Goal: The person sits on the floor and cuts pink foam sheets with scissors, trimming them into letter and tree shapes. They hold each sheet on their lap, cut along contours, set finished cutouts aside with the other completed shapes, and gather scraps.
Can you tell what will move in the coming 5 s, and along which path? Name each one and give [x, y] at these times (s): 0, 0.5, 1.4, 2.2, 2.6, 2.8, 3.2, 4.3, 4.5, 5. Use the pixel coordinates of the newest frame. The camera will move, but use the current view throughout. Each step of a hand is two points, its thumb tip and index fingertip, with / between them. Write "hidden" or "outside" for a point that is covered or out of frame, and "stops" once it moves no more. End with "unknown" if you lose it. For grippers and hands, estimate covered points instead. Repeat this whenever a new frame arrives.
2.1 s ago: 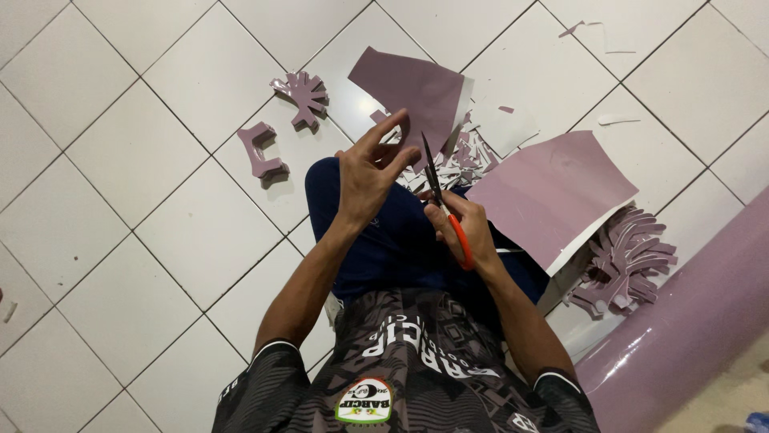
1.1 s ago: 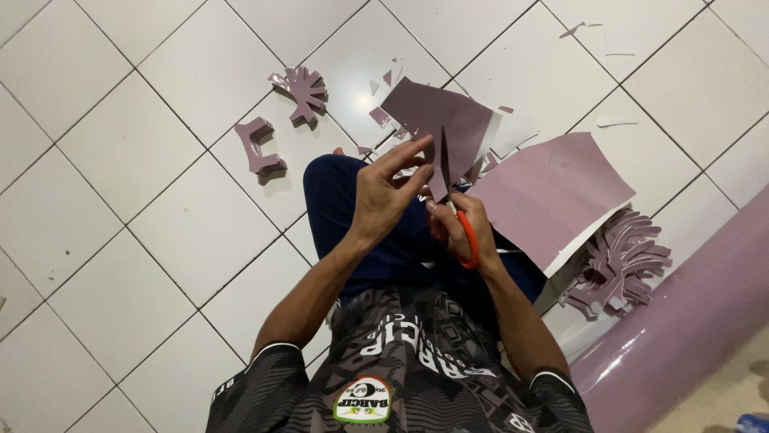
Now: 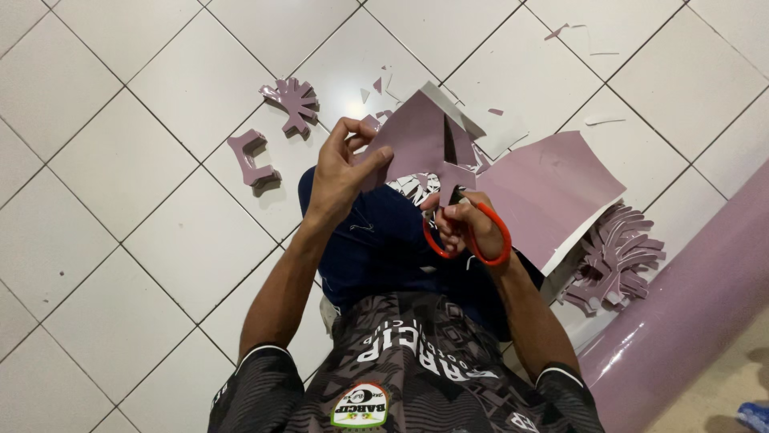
orange-handled scissors: [458, 200] [457, 189] [441, 207] [452, 196] [484, 180] [476, 172] [434, 213] [438, 203] [438, 204] [445, 200]
pink sheet piece for a tree-shaped cutout: [427, 142] [431, 153] [380, 140] [390, 154] [437, 155] [425, 141] [402, 100] [417, 107] [416, 110] [437, 138]
left hand: [389, 151]/[374, 134] [413, 188]/[405, 159] [377, 150]/[381, 152] [403, 176]/[404, 178] [411, 178]/[396, 161] [414, 174]/[405, 147] [399, 146]/[383, 115] [415, 157]/[401, 121] [403, 152]/[364, 102] [412, 161]/[413, 133]
right hand: [451, 207]/[426, 208] [449, 197]/[445, 214] [431, 214]/[428, 225] [447, 192]/[437, 216] [450, 179]/[456, 166] [441, 175]/[450, 164] [426, 215]/[417, 213] [422, 201]/[422, 216] [425, 205]/[424, 216] [431, 204]/[433, 223]

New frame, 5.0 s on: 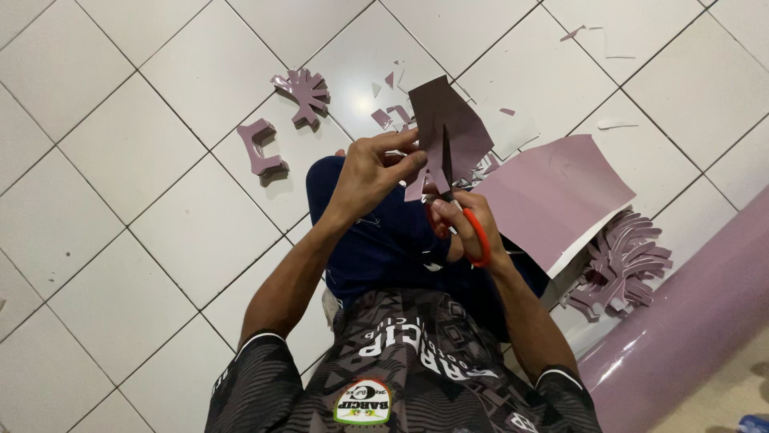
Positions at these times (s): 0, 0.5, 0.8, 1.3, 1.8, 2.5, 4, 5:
orange-handled scissors: [452, 198] [458, 198] [461, 197] [465, 187] [503, 171] [451, 199] [454, 198] [464, 193]
pink sheet piece for a tree-shaped cutout: [447, 135] [425, 145] [431, 144] [448, 152] [439, 174] [423, 84] [443, 109] [437, 148]
left hand: [421, 158]/[424, 129] [428, 169]/[419, 147] [405, 142]/[394, 127] [424, 174]/[410, 174] [417, 167]/[412, 146] [414, 122]/[400, 94] [422, 121]/[429, 78] [422, 147]/[418, 132]
right hand: [438, 202]/[439, 221] [457, 200]/[443, 218] [464, 197]/[432, 207] [461, 193]/[438, 203] [503, 170]/[480, 162] [435, 204]/[442, 187] [441, 201]/[435, 205] [457, 200]/[454, 209]

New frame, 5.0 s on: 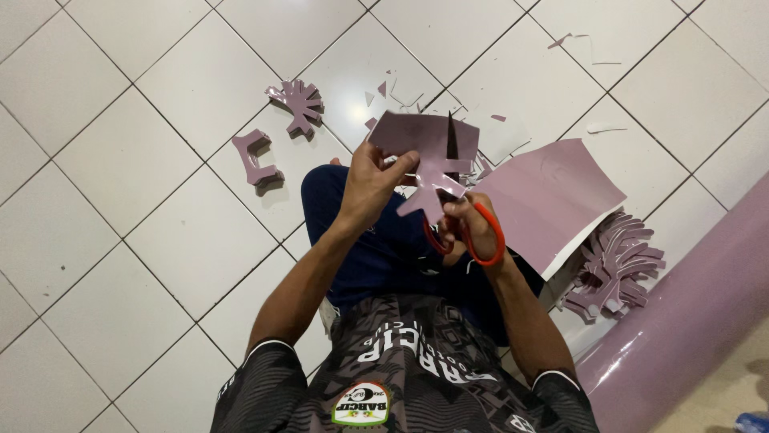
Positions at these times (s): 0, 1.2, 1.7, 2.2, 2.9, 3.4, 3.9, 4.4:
orange-handled scissors: [458, 198] [462, 204] [459, 206] [495, 174] [441, 198] [442, 197] [442, 204] [446, 204]
pink sheet piece for a tree-shaped cutout: [430, 154] [399, 150] [398, 152] [451, 139] [426, 110] [428, 112] [432, 121] [440, 149]
left hand: [415, 153]/[411, 139] [411, 150]/[406, 165] [414, 157]/[407, 176] [426, 164]/[414, 137] [415, 147]/[402, 113] [417, 149]/[404, 115] [405, 126]/[404, 84] [412, 155]/[436, 125]
right hand: [451, 205]/[448, 214] [450, 208]/[439, 200] [446, 210]/[446, 219] [462, 166]/[475, 159] [433, 202]/[423, 193] [430, 199]/[426, 209] [430, 207]/[427, 215] [433, 209]/[435, 226]

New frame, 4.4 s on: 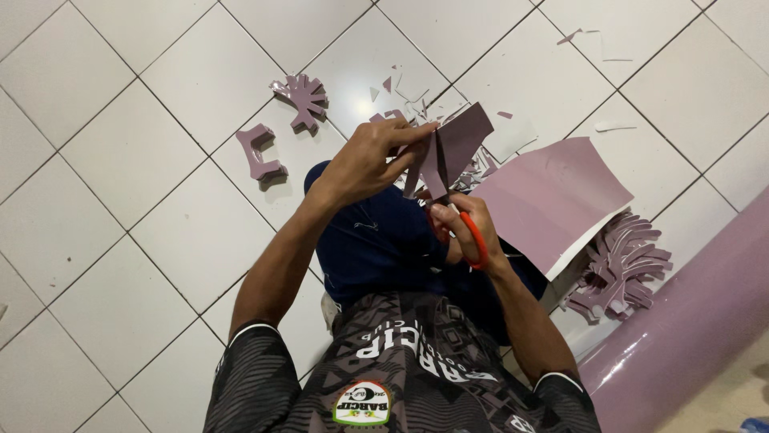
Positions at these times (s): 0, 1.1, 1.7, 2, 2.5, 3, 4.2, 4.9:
orange-handled scissors: [449, 202] [460, 196] [486, 183] [456, 201] [473, 190] [462, 187] [443, 201] [449, 198]
pink sheet piece for a tree-shaped cutout: [445, 147] [437, 160] [424, 163] [416, 174] [422, 204] [415, 119] [419, 125] [431, 154]
left hand: [416, 152]/[440, 122] [429, 168]/[421, 156] [414, 154]/[413, 144] [421, 157]/[420, 162] [437, 189]/[434, 166] [417, 147]/[406, 122] [407, 135]/[352, 82] [417, 160]/[412, 137]
right hand: [437, 206]/[438, 224] [434, 211]/[434, 204] [478, 179]/[460, 186] [448, 204]/[440, 206] [448, 200]/[449, 193] [445, 188]/[452, 172] [431, 206]/[429, 217] [442, 204]/[442, 225]

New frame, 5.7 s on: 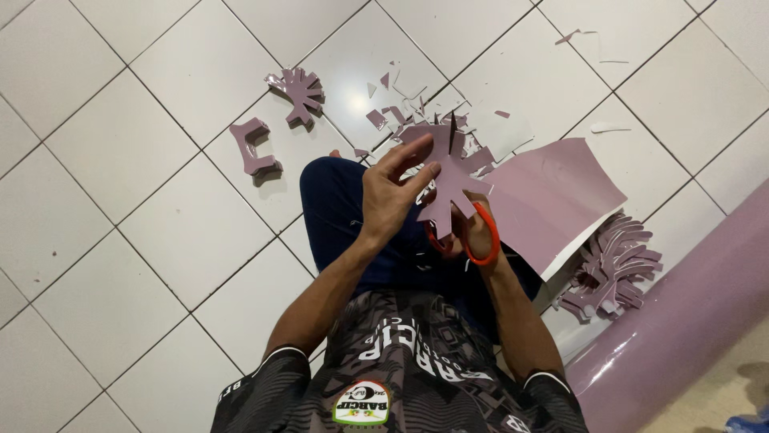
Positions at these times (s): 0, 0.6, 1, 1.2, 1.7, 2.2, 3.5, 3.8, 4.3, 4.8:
orange-handled scissors: [457, 198] [493, 174] [486, 172] [465, 179] [440, 197] [442, 199] [446, 196] [455, 198] [451, 199] [447, 200]
pink sheet piece for a tree-shaped cutout: [449, 174] [433, 191] [432, 132] [409, 112] [409, 111] [410, 113] [417, 164] [449, 176] [441, 178] [435, 177]
left hand: [437, 170]/[431, 136] [431, 181]/[441, 153] [428, 172]/[418, 143] [418, 148]/[402, 117] [418, 150]/[407, 117] [424, 155]/[409, 119] [410, 170]/[405, 148] [415, 182]/[429, 182] [433, 162]/[427, 127] [423, 166]/[411, 128]
right hand: [459, 193]/[433, 198] [479, 177]/[468, 171] [454, 167]/[458, 149] [440, 183]/[447, 169] [431, 200]/[424, 192] [429, 199]/[429, 214] [442, 205]/[431, 210] [462, 192]/[442, 213] [444, 197]/[432, 206] [442, 203]/[433, 217]

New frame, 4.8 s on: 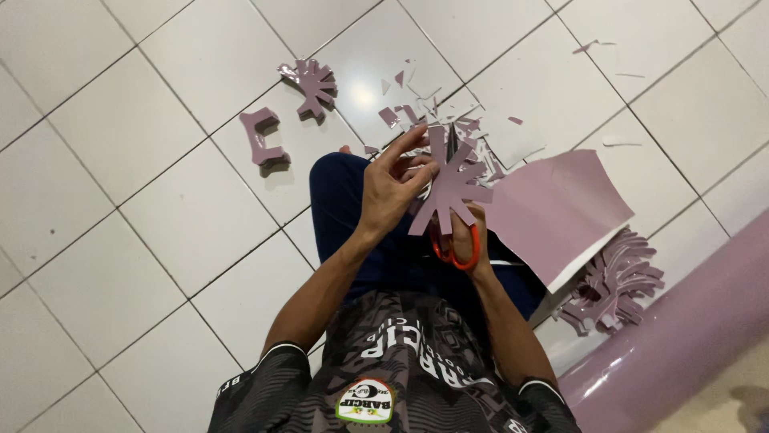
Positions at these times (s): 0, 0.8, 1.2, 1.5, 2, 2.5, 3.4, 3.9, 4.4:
orange-handled scissors: [454, 204] [403, 232] [406, 235] [402, 231] [417, 219] [542, 244] [523, 242] [539, 240] [489, 239]
pink sheet piece for a tree-shaped cutout: [449, 183] [304, 79] [308, 82] stops
small pink offcut with white backing: [521, 141] [521, 141] [521, 141] [521, 141] [521, 141] [521, 141] [462, 147] [427, 151] [409, 184]
left hand: [433, 169]/[424, 129] [296, 71]/[288, 64] [319, 106]/[313, 88] [322, 120]/[316, 99] [406, 154]/[406, 138] [465, 155]/[473, 127] [492, 139]/[489, 117] [437, 148]/[436, 138] [411, 178]/[407, 166]
right hand: [448, 207]/[439, 220] [392, 230]/[392, 246] [395, 235]/[396, 251] [390, 231]/[389, 245] [405, 217]/[398, 228] [545, 232]/[522, 234] [517, 237]/[508, 229] [534, 231]/[523, 223] [461, 230]/[469, 234]

